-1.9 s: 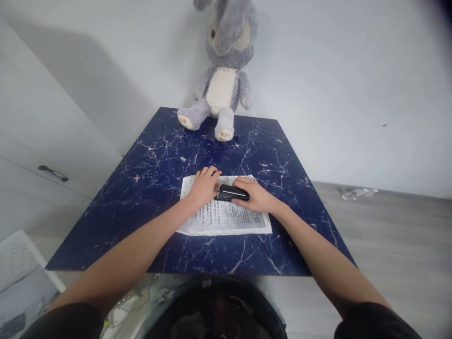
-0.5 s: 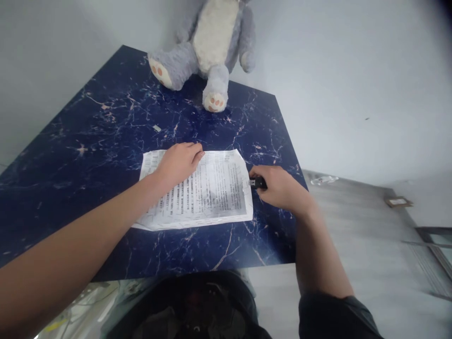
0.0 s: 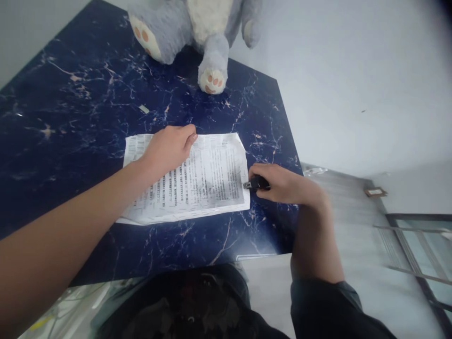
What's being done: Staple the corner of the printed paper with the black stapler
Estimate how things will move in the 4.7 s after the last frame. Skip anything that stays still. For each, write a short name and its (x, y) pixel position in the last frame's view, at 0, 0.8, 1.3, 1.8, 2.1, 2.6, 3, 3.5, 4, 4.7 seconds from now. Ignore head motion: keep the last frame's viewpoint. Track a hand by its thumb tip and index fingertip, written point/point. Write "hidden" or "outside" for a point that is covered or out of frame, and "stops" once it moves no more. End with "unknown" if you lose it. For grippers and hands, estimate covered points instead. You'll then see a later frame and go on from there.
black stapler: (257, 184) (274, 186) (265, 184) (264, 137) (195, 160) (210, 166) (211, 173) (208, 167) (214, 147) (221, 171)
left hand: (193, 138)/(193, 143) (194, 138)/(193, 143) (193, 141)/(195, 141) (206, 141)/(213, 140) (189, 124)/(206, 138) (192, 124)/(205, 140) (186, 120)/(204, 145) (171, 110)/(194, 134) (177, 114)/(202, 130) (203, 144)/(197, 110)
right hand: (262, 190)/(257, 188) (232, 161)/(232, 159) (263, 201)/(258, 182) (261, 148)/(263, 128) (203, 172)/(195, 141) (200, 176)/(204, 168) (227, 181)/(207, 166) (209, 180)/(200, 161) (226, 159)/(202, 147) (219, 170)/(218, 138)

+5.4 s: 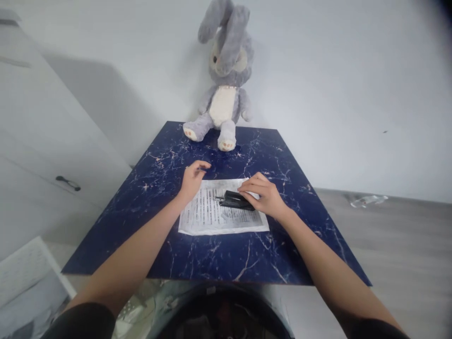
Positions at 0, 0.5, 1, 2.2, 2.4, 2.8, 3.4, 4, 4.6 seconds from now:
black stapler: (237, 201) (237, 201) (237, 201) (240, 193) (241, 193) (242, 193) (242, 193) stops
left hand: (208, 172)/(211, 169) (191, 175)/(199, 171) (209, 170)/(210, 166) (227, 189)/(230, 185) (229, 192)/(233, 191) (229, 195)/(233, 195) (229, 187)/(230, 186) (231, 195)/(233, 197) (227, 194)/(232, 190)
right hand: (242, 191)/(235, 192) (226, 220)/(230, 222) (272, 175)/(272, 175) (240, 197)/(240, 192) (240, 198)/(241, 193) (240, 198)/(241, 193) (240, 198)/(241, 194) (240, 198)/(241, 194) (238, 201)/(241, 198)

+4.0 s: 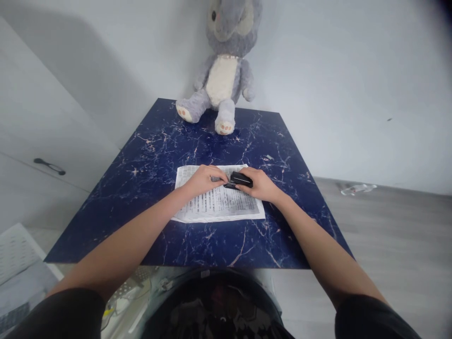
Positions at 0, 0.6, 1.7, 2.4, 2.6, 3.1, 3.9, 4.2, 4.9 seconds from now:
black stapler: (239, 181) (239, 184) (302, 176) (217, 161) (219, 166) (221, 192) (267, 181) (267, 183) (261, 181)
printed paper sheets: (218, 195) (218, 195) (288, 192) (216, 182) (209, 186) (201, 199) (208, 201) stops
left hand: (228, 183)/(230, 185) (224, 181)/(229, 178) (211, 158)/(210, 160) (181, 142)/(185, 148) (188, 146)/(191, 152) (212, 174)/(217, 172) (215, 176)/(221, 170) (228, 186)/(238, 183) (234, 206)/(252, 192)
right hand: (237, 186)/(239, 182) (235, 189)/(239, 186) (307, 178)/(300, 175) (220, 160)/(217, 162) (228, 166)/(218, 164) (225, 201)/(222, 196) (272, 188)/(273, 185) (266, 191)/(266, 187) (256, 188)/(251, 183)

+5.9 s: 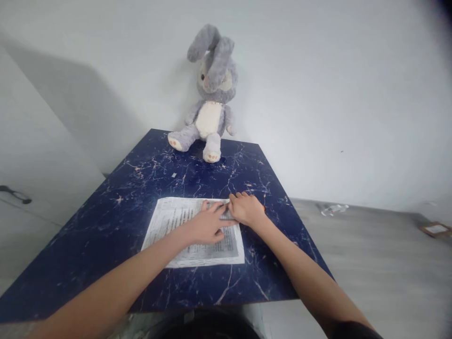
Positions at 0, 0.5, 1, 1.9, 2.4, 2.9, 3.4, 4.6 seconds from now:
black stapler: (240, 208) (245, 205) (247, 201) (214, 221) (215, 222) (214, 224) (217, 198) (213, 220)
left hand: (223, 231)/(239, 223) (219, 229)/(234, 219) (214, 199)/(222, 201) (203, 188)/(207, 194) (185, 175)/(205, 192) (187, 175)/(202, 189) (196, 182)/(209, 192) (215, 204)/(213, 194)
right hand: (231, 202)/(234, 202) (244, 192)/(249, 202) (241, 207)/(242, 202) (225, 225)/(214, 217) (228, 224)/(215, 216) (220, 235)/(210, 223) (230, 203)/(215, 198) (219, 211)/(216, 200)

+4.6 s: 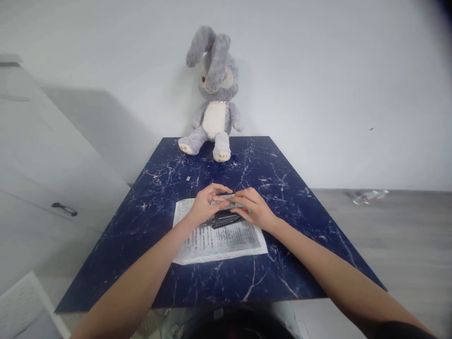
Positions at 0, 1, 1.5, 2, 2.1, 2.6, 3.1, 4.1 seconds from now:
black stapler: (227, 218) (227, 218) (227, 220) (236, 208) (237, 205) stops
small silver staple strip: (188, 178) (195, 184) (197, 181) (210, 190) (211, 187) hidden hidden hidden
left hand: (229, 203)/(226, 193) (192, 188)/(196, 188) (197, 182)/(201, 181) (210, 183)/(210, 188) (211, 183)/(211, 183) (215, 188)/(214, 185) (220, 190)/(217, 185) (221, 193)/(221, 188)
right hand: (234, 209)/(230, 199) (258, 184)/(255, 180) (228, 226)/(221, 208) (234, 213)/(239, 209) (236, 211)/(241, 207) stops

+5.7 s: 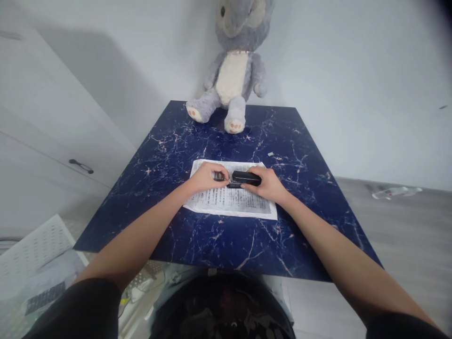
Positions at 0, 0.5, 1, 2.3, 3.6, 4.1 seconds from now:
black stapler: (245, 179) (245, 179) (247, 180) (248, 180) (310, 189) (269, 158)
printed paper sheets: (232, 190) (232, 190) (232, 190) (232, 190) (291, 202) (278, 178)
left hand: (229, 183)/(229, 182) (229, 183)/(229, 183) (216, 182)/(232, 182) (228, 182)/(227, 179) (213, 152)/(204, 163) (203, 149)/(196, 161)
right hand: (243, 185)/(246, 180) (242, 185)/(246, 180) (245, 184)/(249, 180) (245, 185)/(248, 180) (321, 189)/(312, 184) (268, 160)/(265, 157)

